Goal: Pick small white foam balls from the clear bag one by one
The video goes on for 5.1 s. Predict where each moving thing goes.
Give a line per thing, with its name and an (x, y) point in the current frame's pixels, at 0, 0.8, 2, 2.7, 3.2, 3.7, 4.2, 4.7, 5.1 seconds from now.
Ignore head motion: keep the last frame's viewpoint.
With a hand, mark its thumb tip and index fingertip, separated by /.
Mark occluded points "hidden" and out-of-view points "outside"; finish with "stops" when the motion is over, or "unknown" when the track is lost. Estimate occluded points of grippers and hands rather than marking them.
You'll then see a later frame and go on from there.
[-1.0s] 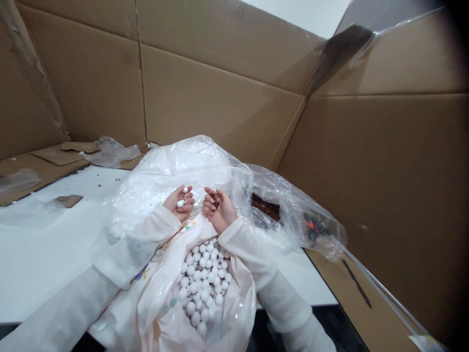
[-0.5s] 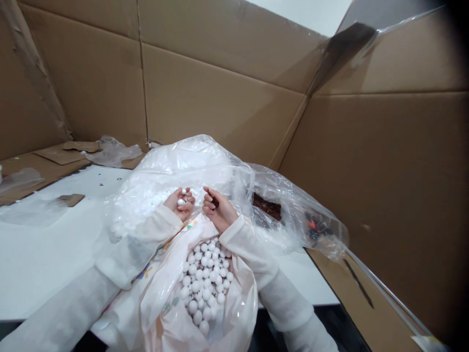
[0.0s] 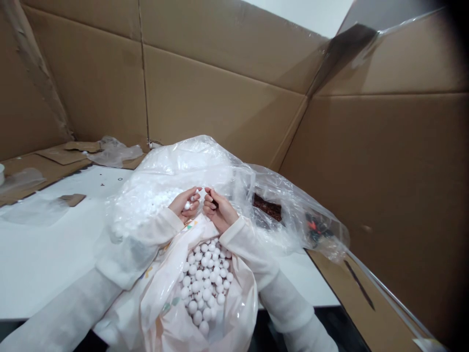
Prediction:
small white foam ball: (200, 192) (205, 191) (204, 189) (210, 195) hidden hidden hidden hidden hidden
small white foam ball: hidden hidden hidden hidden hidden (186, 202) (190, 204) (201, 194) (201, 194)
left hand: (198, 186)/(198, 193) (205, 188)/(202, 191) (205, 188)/(200, 192) (211, 192)/(213, 193) (212, 238)/(216, 235) (201, 195)/(200, 195) (201, 187)/(196, 203) (203, 185)/(197, 202) (203, 184)/(199, 196)
right hand: (210, 189)/(207, 189) (212, 184)/(210, 200) (210, 185)/(206, 199) (211, 188)/(212, 190) (207, 191)/(208, 187) (212, 187)/(211, 192) (207, 189)/(209, 199) stops

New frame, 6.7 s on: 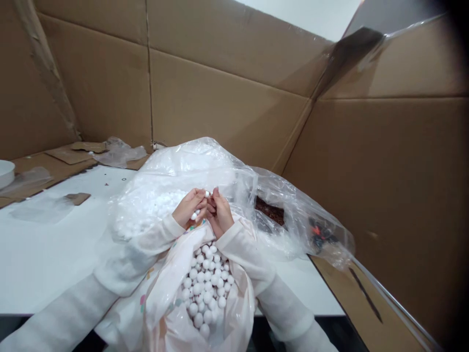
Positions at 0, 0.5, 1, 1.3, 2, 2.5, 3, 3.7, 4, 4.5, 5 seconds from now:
small white foam ball: (193, 216) (193, 214) (183, 207) (178, 203) (185, 202) (188, 202) (186, 203) (186, 202) (191, 197) (200, 191) (202, 193)
left hand: (209, 189)/(205, 197) (206, 188)/(209, 193) (223, 226)/(223, 232) (186, 187)/(180, 197) (184, 184)/(191, 195) (186, 180)/(191, 190) (184, 180)/(187, 187) (186, 181)/(190, 189) (188, 182)/(191, 190) (199, 186)/(197, 193) (201, 186)/(203, 199)
right hand: (214, 188)/(212, 200) (216, 197)/(216, 191) (214, 193)/(212, 191) (217, 191)/(212, 194) (198, 198)/(197, 212) (192, 204)/(192, 217) (188, 206)/(188, 218) (188, 207)/(188, 218) (193, 203)/(188, 212) (202, 198)/(201, 188) (201, 199)/(199, 192)

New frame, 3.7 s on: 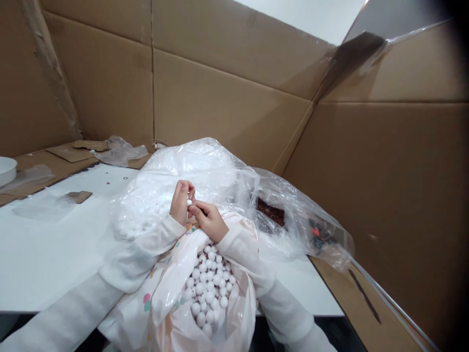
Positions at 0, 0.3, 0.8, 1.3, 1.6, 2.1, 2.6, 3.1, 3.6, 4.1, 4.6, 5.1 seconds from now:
small white foam ball: (189, 202) (194, 197) (203, 192) (205, 193) (205, 194) (204, 191) (214, 203) hidden hidden hidden hidden hidden
left hand: (189, 181)/(192, 189) (191, 183)/(193, 190) (202, 187)/(199, 194) (204, 186)/(205, 199) (205, 188)/(203, 201) (203, 188)/(201, 196) (219, 207)/(220, 213) (204, 196)/(201, 192) (208, 194)/(203, 195) (209, 195)/(202, 199) (209, 195)/(202, 198) (207, 193)/(201, 194)
right hand: (191, 207)/(190, 218) (196, 203)/(191, 212) (205, 199)/(204, 188) (204, 200)/(201, 192) (204, 200)/(201, 195) (209, 196)/(204, 188) (218, 191)/(220, 199) (218, 187)/(214, 192) (215, 189)/(214, 200) (213, 190)/(213, 201) (211, 191)/(211, 199) (209, 190)/(208, 204)

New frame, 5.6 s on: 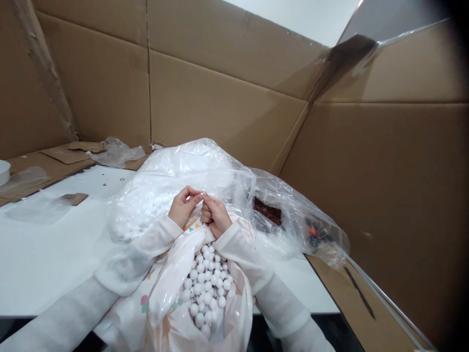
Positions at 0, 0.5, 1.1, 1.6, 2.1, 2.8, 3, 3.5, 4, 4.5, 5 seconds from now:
left hand: (206, 195)/(200, 196) (206, 227)/(213, 227) (211, 221)/(209, 224) (209, 206)/(206, 208) (212, 214)/(209, 216) (189, 181)/(201, 182) (181, 176)/(194, 174) (185, 179)/(194, 173) (190, 184)/(194, 173) stops
right hand: (204, 193)/(205, 202) (221, 186)/(217, 197) (225, 191)/(225, 198) (220, 190)/(221, 197) (225, 188)/(226, 196) (205, 192)/(203, 204) (199, 196)/(197, 209) (196, 199)/(195, 212) (192, 200)/(191, 215) (195, 198)/(194, 209) (196, 198)/(197, 210)

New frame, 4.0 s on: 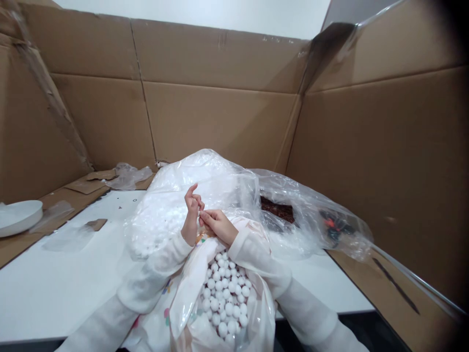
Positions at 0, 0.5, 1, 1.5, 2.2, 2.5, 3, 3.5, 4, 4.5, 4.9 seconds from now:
small white foam ball: hidden hidden hidden hidden hidden hidden (215, 219) (212, 210) (210, 202) (211, 203) (213, 206)
left hand: (195, 197)/(198, 185) (194, 194)/(199, 184) (195, 196)/(199, 182) (199, 197)/(202, 182) (190, 208)/(195, 207) (203, 204)/(202, 200) (216, 220)/(217, 218) (211, 207)/(216, 211) (207, 201)/(203, 193) (213, 207)/(206, 193) (215, 208)/(207, 193)
right hand: (200, 211)/(201, 225) (201, 209)/(203, 219) (203, 209)/(206, 220) (207, 204)/(210, 216) (226, 201)/(226, 200) (224, 202)/(224, 196) (223, 204)/(223, 196) (224, 194)/(215, 194) (221, 194)/(218, 201) (221, 195)/(217, 204) (219, 197)/(216, 205)

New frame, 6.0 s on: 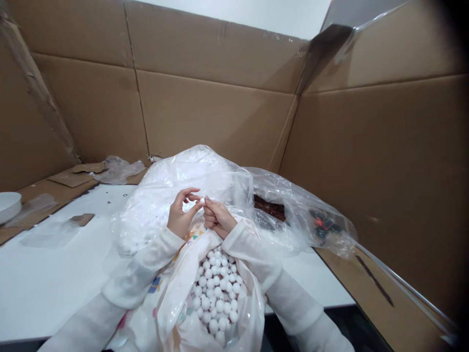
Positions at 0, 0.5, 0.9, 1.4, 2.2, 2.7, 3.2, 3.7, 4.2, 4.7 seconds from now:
left hand: (203, 202)/(198, 191) (204, 203)/(200, 190) (188, 204)/(190, 202) (186, 202)/(192, 201) (200, 207)/(201, 202) (200, 206)/(202, 202) (199, 205)/(202, 201) (195, 204)/(195, 198) (195, 203)/(195, 199) (198, 204)/(199, 201)
right hand: (205, 197)/(203, 206) (210, 193)/(210, 206) (215, 194)/(220, 206) (214, 199)/(219, 207) (211, 196)/(209, 201) (208, 201)/(207, 201) (206, 201)/(201, 197) (204, 204)/(199, 200) (203, 204)/(203, 200) (204, 200)/(202, 203)

